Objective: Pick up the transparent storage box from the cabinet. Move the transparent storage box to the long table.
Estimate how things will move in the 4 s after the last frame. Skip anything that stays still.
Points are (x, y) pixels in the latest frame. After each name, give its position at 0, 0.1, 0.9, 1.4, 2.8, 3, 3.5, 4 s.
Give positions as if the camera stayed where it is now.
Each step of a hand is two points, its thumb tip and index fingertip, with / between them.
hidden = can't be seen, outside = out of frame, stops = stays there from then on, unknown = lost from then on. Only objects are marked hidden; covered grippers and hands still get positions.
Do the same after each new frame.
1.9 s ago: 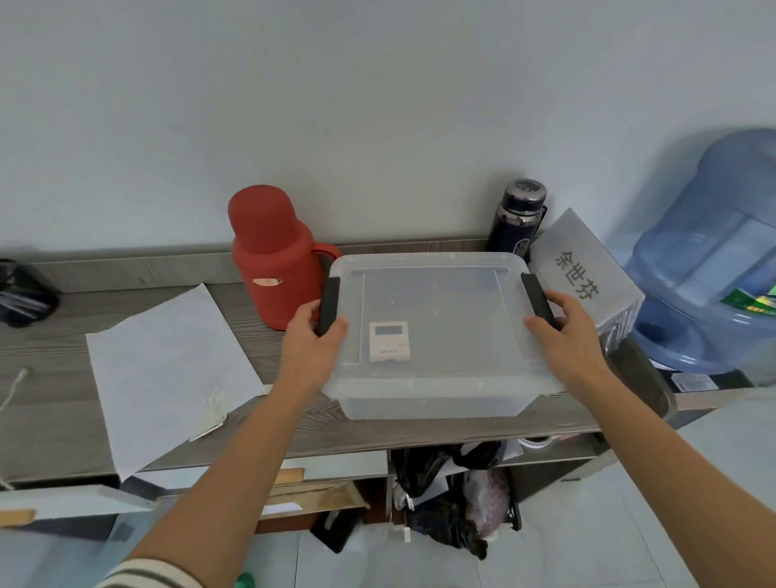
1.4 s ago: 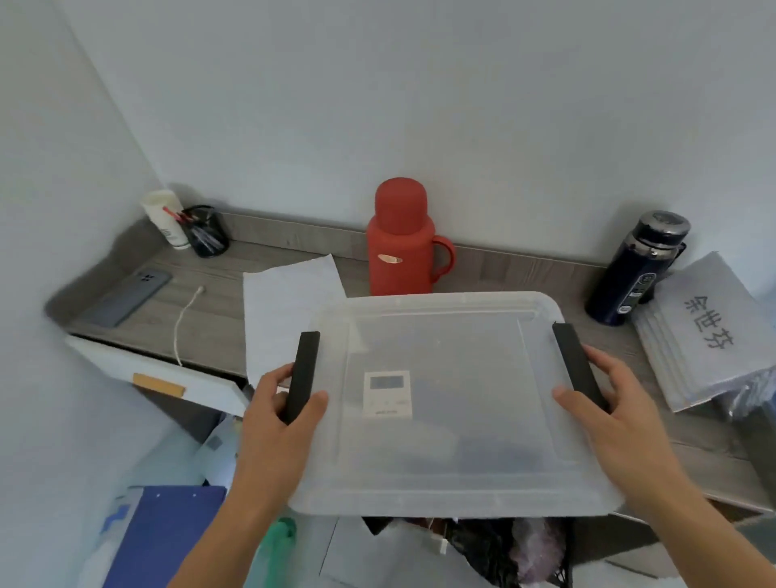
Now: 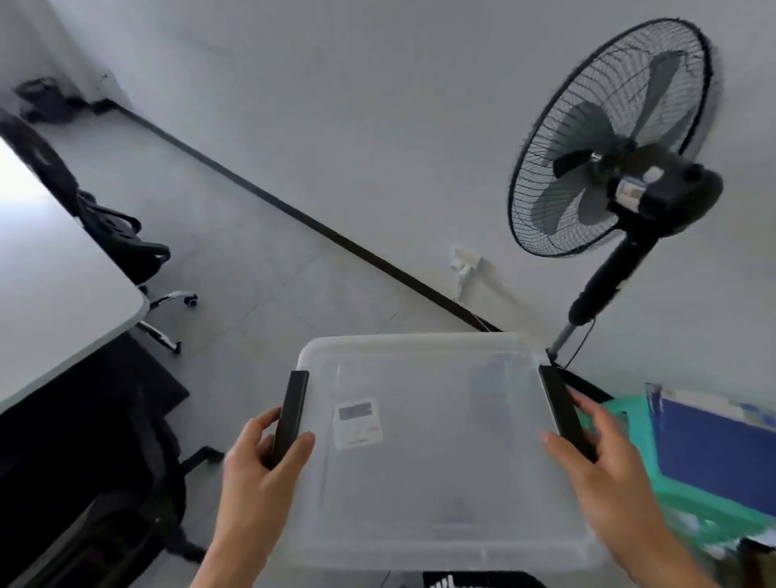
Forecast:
transparent storage box with black latches: (434, 451) (409, 409) (258, 204) (227, 130) (109, 37) (88, 27) (43, 18) (17, 13)
transparent plastic lid: (434, 443) (408, 398) (251, 192) (222, 120) (103, 29) (81, 18) (36, 10) (11, 6)
small white digital hygrometer: (358, 423) (339, 391) (213, 207) (189, 131) (80, 37) (60, 26) (16, 18) outside
left hand: (314, 438)/(298, 409) (296, 401)/(282, 378) (184, 206)/(167, 198) (166, 119)/(153, 117) (62, 24)/(53, 22) (45, 17)/(33, 12) outside outside
right hand: (540, 439)/(551, 393) (500, 386)/(511, 347) (295, 162)/(296, 145) (257, 99)/(259, 88) (125, 16)/(126, 12) (102, 5)/outside outside outside

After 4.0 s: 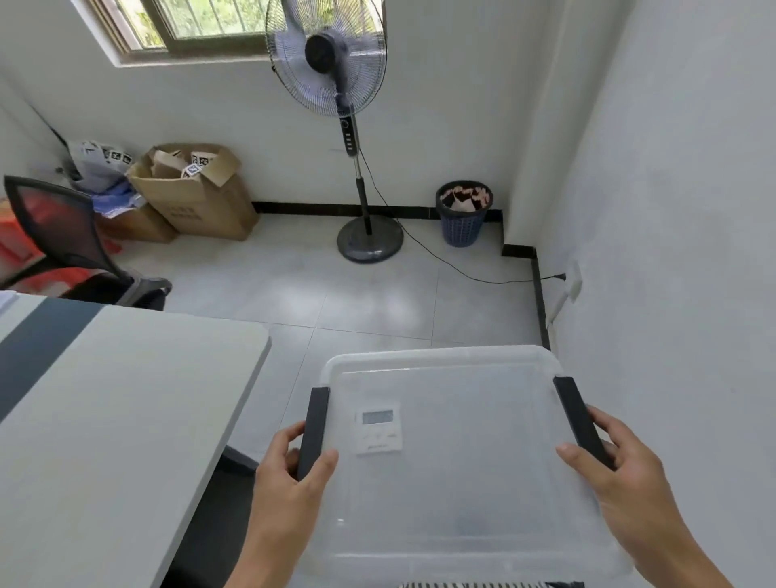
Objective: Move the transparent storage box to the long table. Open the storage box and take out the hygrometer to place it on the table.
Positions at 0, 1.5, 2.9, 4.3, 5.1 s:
transparent storage box with black latches: (453, 463) (191, 210) (115, 335) (109, 339) (109, 339)
transparent plastic lid: (452, 457) (185, 210) (121, 345) (10, 371) (36, 497)
small white digital hygrometer: (378, 428) (164, 252) (141, 385) stops
left hand: (339, 448)/(321, 421) (153, 227)/(150, 229) (134, 326)/(145, 346) (31, 349)/(40, 346) (118, 368)/(123, 370)
right hand: (554, 447)/(567, 406) (183, 159)/(169, 157) (38, 312)/(23, 325) outside outside

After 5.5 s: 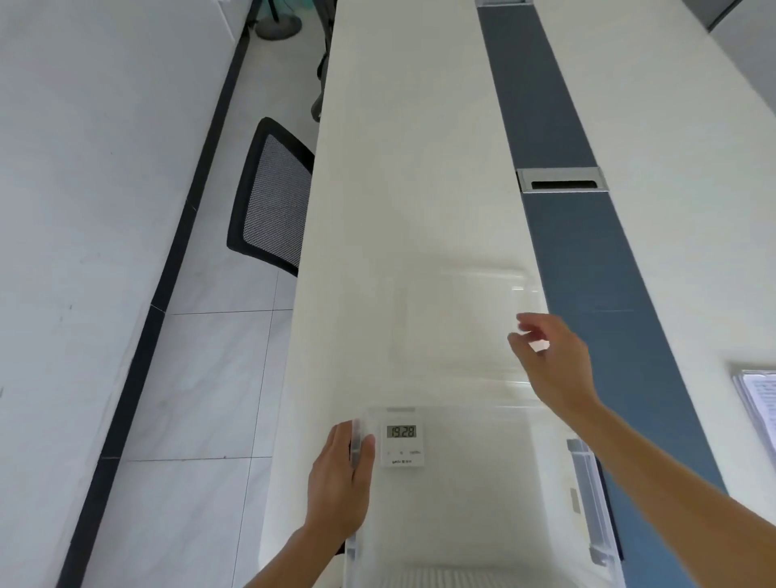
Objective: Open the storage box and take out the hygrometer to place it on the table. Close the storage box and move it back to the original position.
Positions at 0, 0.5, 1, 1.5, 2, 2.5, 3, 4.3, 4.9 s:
transparent plastic lid: (461, 327) (461, 327) (461, 327) (461, 327) (461, 327) (461, 327) (461, 327) (465, 323) (464, 439)
small white digital hygrometer: (403, 443) (399, 445) (423, 455) (417, 469) (459, 465) (639, 357) (655, 324) stops
left hand: (370, 433)/(367, 446) (367, 433)/(365, 451) (406, 443)/(395, 411) (402, 475)/(408, 438) (422, 437)/(441, 443) (486, 364)/(488, 364) (473, 374)/(472, 384) (367, 451)/(351, 419) (352, 411)/(350, 402)
right hand: (514, 335)/(518, 320) (417, 495)/(406, 443) (436, 482)/(434, 444) (443, 493)/(433, 443) (465, 519)/(478, 414) (633, 385)/(670, 352) (633, 332)/(697, 327) (548, 356)/(555, 365) (589, 433)/(585, 420)

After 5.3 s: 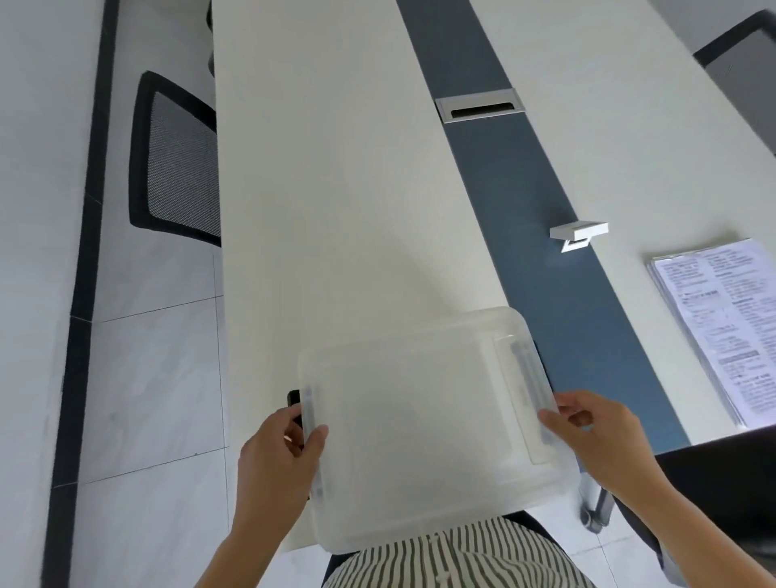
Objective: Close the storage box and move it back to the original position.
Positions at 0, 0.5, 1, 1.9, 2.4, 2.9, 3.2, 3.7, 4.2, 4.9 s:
transparent storage box with black latches: (430, 430) (424, 415) (405, 408) outside outside outside outside outside outside outside
transparent plastic lid: (430, 424) (424, 410) (403, 400) (279, 584) outside outside outside outside outside outside
left hand: (322, 424)/(312, 408) (318, 412)/(304, 412) (300, 406)/(288, 392) outside outside outside outside outside outside outside
right hand: (540, 415)/(548, 407) (520, 379)/(537, 386) (500, 376)/(522, 379) (363, 537)/(364, 459) outside outside outside outside outside outside

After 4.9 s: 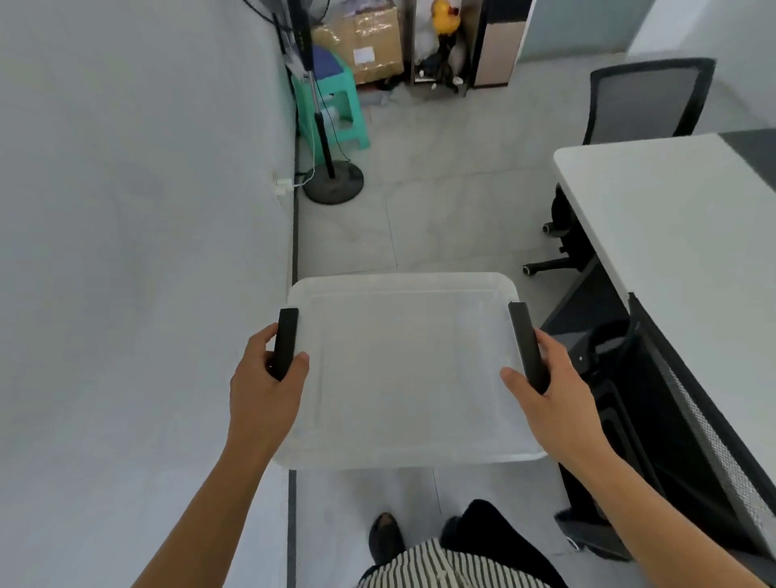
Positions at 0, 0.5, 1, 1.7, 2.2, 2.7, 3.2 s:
transparent storage box with black latches: (407, 371) (422, 141) (426, 50) outside outside outside outside
transparent plastic lid: (407, 365) (422, 137) (426, 48) outside outside outside outside
left hand: (302, 351)/(280, 322) (354, 125)/(337, 112) (377, 36)/(367, 27) outside outside outside outside
right hand: (508, 371)/(530, 332) (487, 135)/(502, 119) (474, 47)/(489, 40) outside outside outside outside

